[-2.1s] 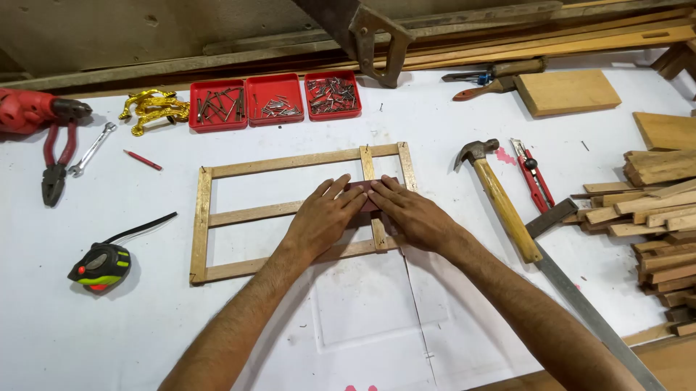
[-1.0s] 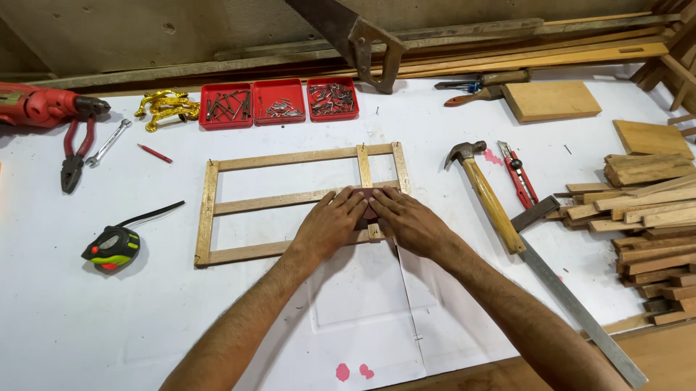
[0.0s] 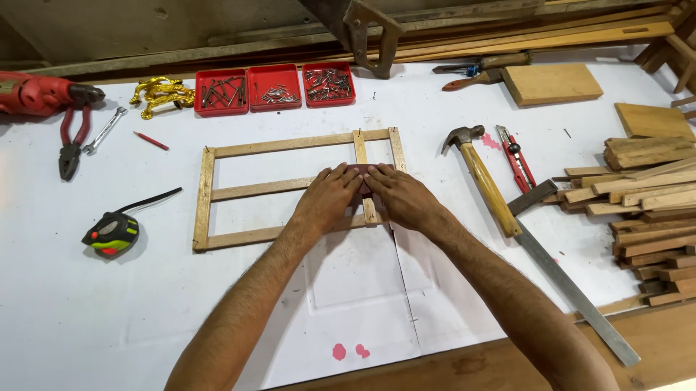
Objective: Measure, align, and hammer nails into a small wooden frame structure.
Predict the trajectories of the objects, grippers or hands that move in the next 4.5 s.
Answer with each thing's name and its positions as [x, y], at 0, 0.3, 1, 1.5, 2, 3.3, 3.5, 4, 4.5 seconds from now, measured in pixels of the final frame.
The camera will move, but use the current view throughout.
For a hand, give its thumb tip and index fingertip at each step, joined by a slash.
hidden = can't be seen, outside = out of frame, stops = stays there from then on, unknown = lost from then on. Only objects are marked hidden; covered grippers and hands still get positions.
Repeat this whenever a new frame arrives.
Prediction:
folded sandpaper: [363, 180] [365, 190] [359, 161] [364, 188] [359, 162] [252, 213] [192, 250] [140, 302] [129, 307]
left hand: [346, 198]/[359, 176] [347, 207]/[359, 184] [345, 177]/[354, 157] [355, 206]/[357, 186] [353, 174]/[354, 159] [222, 187]/[216, 179] [160, 234]/[152, 228] [107, 300]/[92, 296] [180, 245]/[167, 221]
right hand: [377, 195]/[369, 173] [383, 203]/[369, 182] [380, 172]/[363, 154] [390, 200]/[368, 181] [385, 171]/[363, 157] [269, 189]/[267, 186] [202, 227]/[205, 224] [154, 277]/[149, 269] [189, 255]/[185, 242]

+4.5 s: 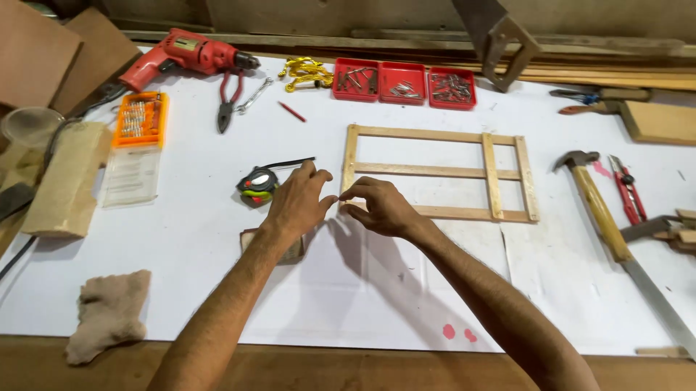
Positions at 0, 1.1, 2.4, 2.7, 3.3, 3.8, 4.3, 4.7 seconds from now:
short wooden slat: hidden hidden hidden hidden hidden hidden outside [689, 181]
left hand: [335, 201]/[327, 179] [442, 183]/[435, 179] outside outside outside outside outside [670, 136]/[665, 146]
right hand: [345, 210]/[341, 199] [523, 198]/[521, 190] outside outside outside outside outside outside

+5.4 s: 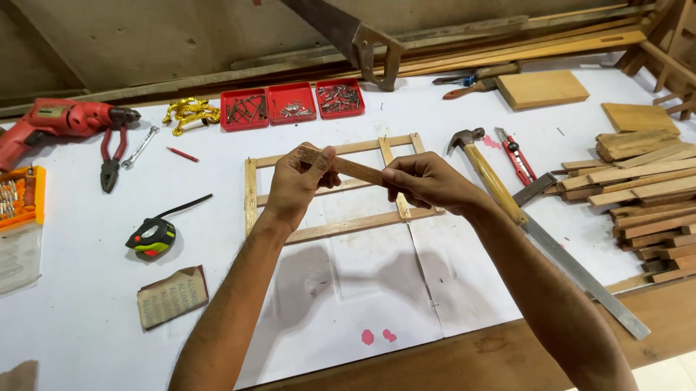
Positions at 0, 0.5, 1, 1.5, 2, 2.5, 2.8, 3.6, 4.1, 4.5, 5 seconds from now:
short wooden slat: [353, 169] [352, 170] [351, 185] [352, 200] [353, 198] [353, 196] [354, 198] [362, 201] stops
black and green tape measure: [152, 238] [152, 238] [152, 238] [152, 238] [152, 238] [152, 238] [152, 238] [152, 238] [152, 238] [146, 258] [173, 223]
left hand: [330, 151]/[329, 166] [322, 148]/[326, 158] [345, 174]/[342, 170] [347, 192]/[343, 176] [348, 190]/[342, 171] [348, 188]/[341, 169] [350, 189]/[342, 170] [305, 193]/[294, 172] [139, 262]/[110, 239] [145, 278]/[125, 255] [169, 253]/[137, 223]
right hand: [388, 174]/[386, 193] [382, 171]/[374, 190] [350, 194]/[352, 191] [352, 199]/[355, 187] [352, 193]/[355, 181] [352, 192]/[354, 179] [354, 192]/[356, 180] [332, 175]/[341, 168] [160, 260]/[155, 221] [150, 273]/[131, 250] [174, 259]/[144, 197]

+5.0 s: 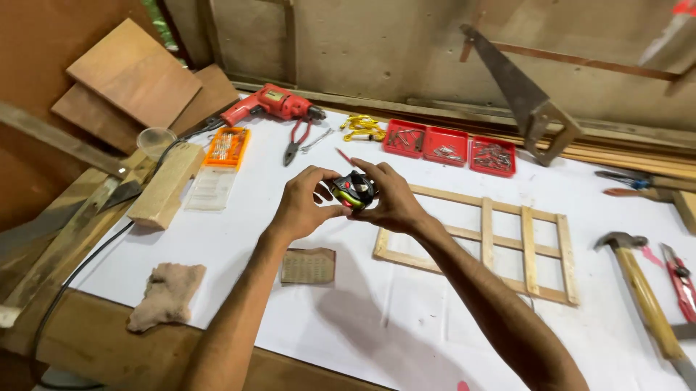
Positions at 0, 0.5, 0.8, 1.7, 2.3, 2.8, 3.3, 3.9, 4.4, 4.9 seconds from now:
black and green tape measure: [353, 191] [575, 237] [648, 281] [603, 292] [601, 291] [601, 291] [596, 289] [602, 294] [598, 296] [593, 295]
left hand: [348, 211]/[339, 179] [559, 238]/[549, 223] [582, 268]/[558, 260] [517, 267]/[507, 265] [514, 270]/[504, 267] [514, 270]/[505, 266] [511, 271]/[506, 264] [509, 297]/[506, 261] [504, 294]/[503, 258] [506, 294]/[502, 257]
right hand: [350, 218]/[352, 162] [552, 253]/[565, 225] [628, 284]/[633, 273] [587, 285]/[578, 279] [583, 288]/[578, 279] [585, 287]/[576, 278] [584, 287]/[577, 280] [594, 289]/[587, 285] [589, 294]/[584, 289] [581, 294]/[579, 291]

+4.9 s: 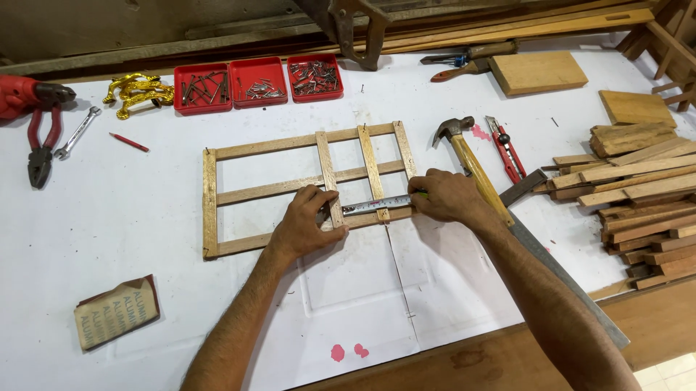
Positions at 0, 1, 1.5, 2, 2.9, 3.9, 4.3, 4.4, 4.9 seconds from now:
short wooden slat: [329, 180] [330, 183] [330, 193] stops
black and green tape measure: [422, 198] [424, 199] [417, 178] [219, 224] [90, 249] stops
left hand: [347, 233]/[334, 196] [347, 240]/[335, 198] [329, 225]/[316, 184] [118, 275]/[124, 270] [64, 262]/[59, 252] [135, 219]/[111, 200] [313, 233]/[310, 195] [324, 250]/[327, 208] [333, 252]/[333, 220]
right hand: [414, 200]/[415, 195] [414, 204]/[416, 198] [410, 187]/[408, 184] [211, 255]/[215, 212] [93, 274]/[82, 228] [221, 229]/[211, 178] [353, 222]/[352, 195] [358, 237]/[356, 209] [346, 252]/[345, 222]

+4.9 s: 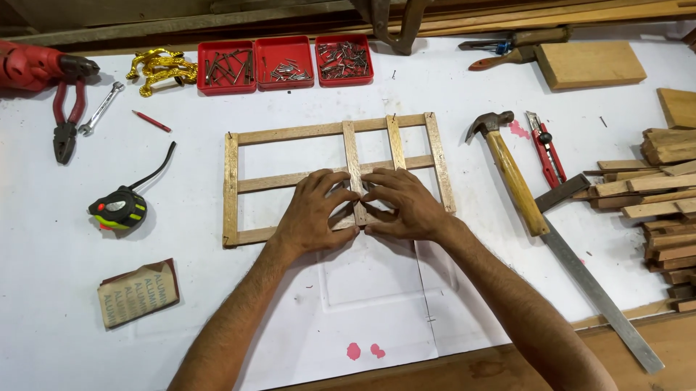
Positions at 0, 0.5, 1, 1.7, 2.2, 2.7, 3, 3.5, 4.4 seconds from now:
claw hammer with wooden handle: [511, 172] [511, 172] [511, 172] [511, 172] [539, 166] [526, 162] [559, 155] [496, 203] [407, 216]
left hand: [353, 231]/[355, 199] [355, 231]/[358, 199] [430, 215]/[437, 188] [521, 178]/[523, 160] [519, 167]/[515, 157] [493, 167]/[500, 150] [450, 150]/[457, 138] [348, 186]/[348, 173] [355, 207]/[360, 170]
right hand: [367, 232]/[367, 202] [370, 232]/[368, 200] [466, 213]/[477, 184] [544, 188]/[555, 172] [528, 168]/[537, 157] [503, 183]/[505, 171] [521, 162]/[528, 151] [453, 155]/[448, 165] [406, 223]/[416, 223]

